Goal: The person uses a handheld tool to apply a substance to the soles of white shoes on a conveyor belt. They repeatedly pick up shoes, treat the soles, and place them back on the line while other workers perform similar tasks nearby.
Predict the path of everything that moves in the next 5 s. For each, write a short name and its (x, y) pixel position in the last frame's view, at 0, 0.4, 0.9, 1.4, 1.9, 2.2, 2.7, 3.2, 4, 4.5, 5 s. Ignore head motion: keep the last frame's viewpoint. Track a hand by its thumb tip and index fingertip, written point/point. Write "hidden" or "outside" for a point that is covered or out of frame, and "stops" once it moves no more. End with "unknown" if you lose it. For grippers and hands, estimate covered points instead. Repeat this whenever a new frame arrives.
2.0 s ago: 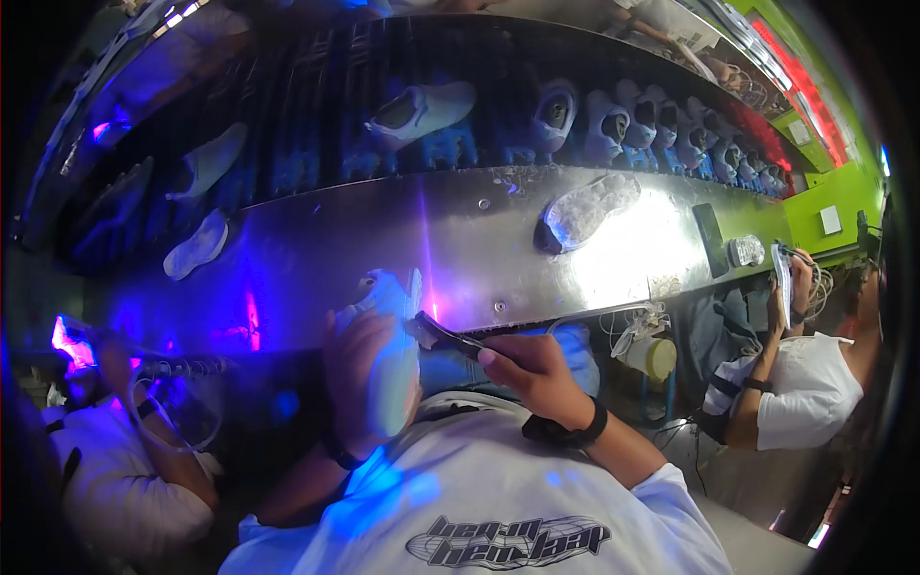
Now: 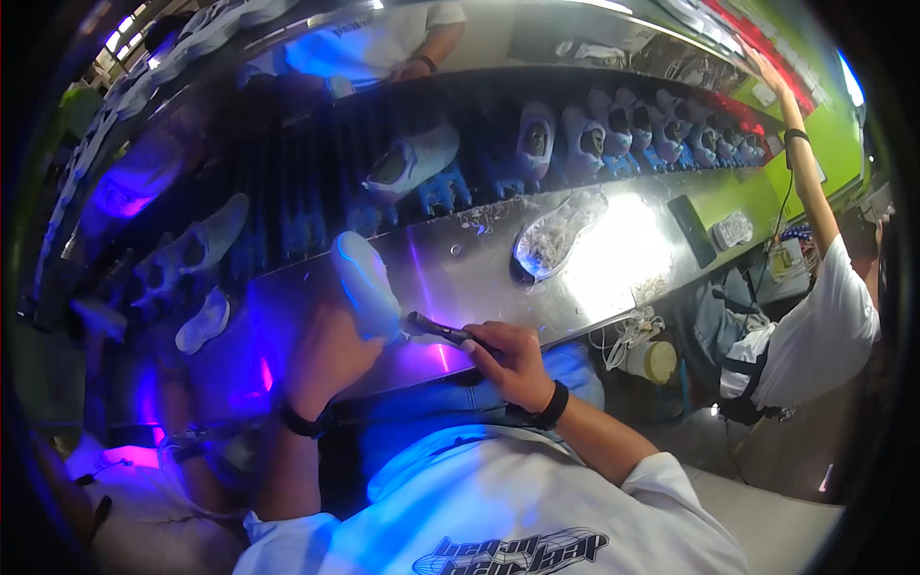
white shoe: (368, 292) (378, 332) (403, 372) (394, 355) (401, 351) (415, 342) (417, 335) (450, 340) (454, 360) (509, 236) (536, 150)
black-handled applicator brush: (453, 335) (466, 332) (480, 332) (495, 383) (522, 372) (530, 340) (526, 307) (535, 309) (526, 291) (591, 291) (594, 309)
left hand: (385, 336)/(369, 283) (387, 357)/(353, 290) (414, 407)/(383, 311) (389, 375)/(375, 314) (371, 331)/(376, 294) (373, 329)/(383, 308) (369, 350)/(414, 351) (426, 376)/(459, 378) (367, 332)/(456, 341) (475, 231)/(480, 206) (532, 165)/(528, 133)
right hand: (466, 347)/(464, 331) (482, 351)/(479, 339) (506, 351)/(503, 337) (521, 394)/(516, 380) (559, 386)/(554, 365) (579, 353)/(572, 330) (585, 317)/(568, 287) (563, 320)/(554, 296) (544, 313)/(541, 315) (600, 316)/(594, 309) (600, 330)/(595, 325)

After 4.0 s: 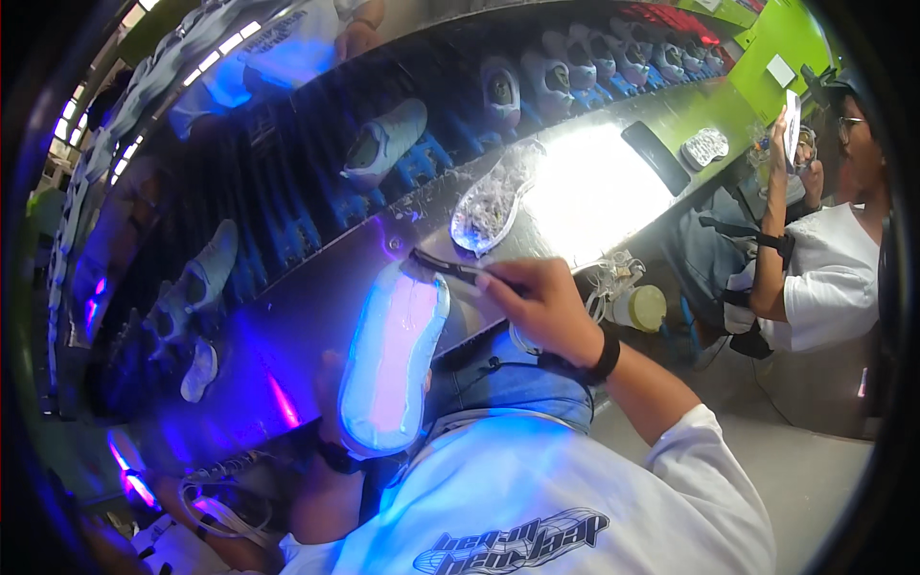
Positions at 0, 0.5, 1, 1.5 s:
white shoe: (391, 359) (421, 223) (463, 115) (450, 115)
black-handled applicator brush: (460, 272) (535, 255) (551, 271) (534, 253)
left hand: (315, 347)/(407, 334) (395, 223)/(403, 193) (467, 130)/(456, 98) (361, 265)/(340, 234)
right hand: (482, 291)/(484, 292) (549, 281)/(544, 274) (560, 293)/(556, 287) (549, 277)/(542, 270)

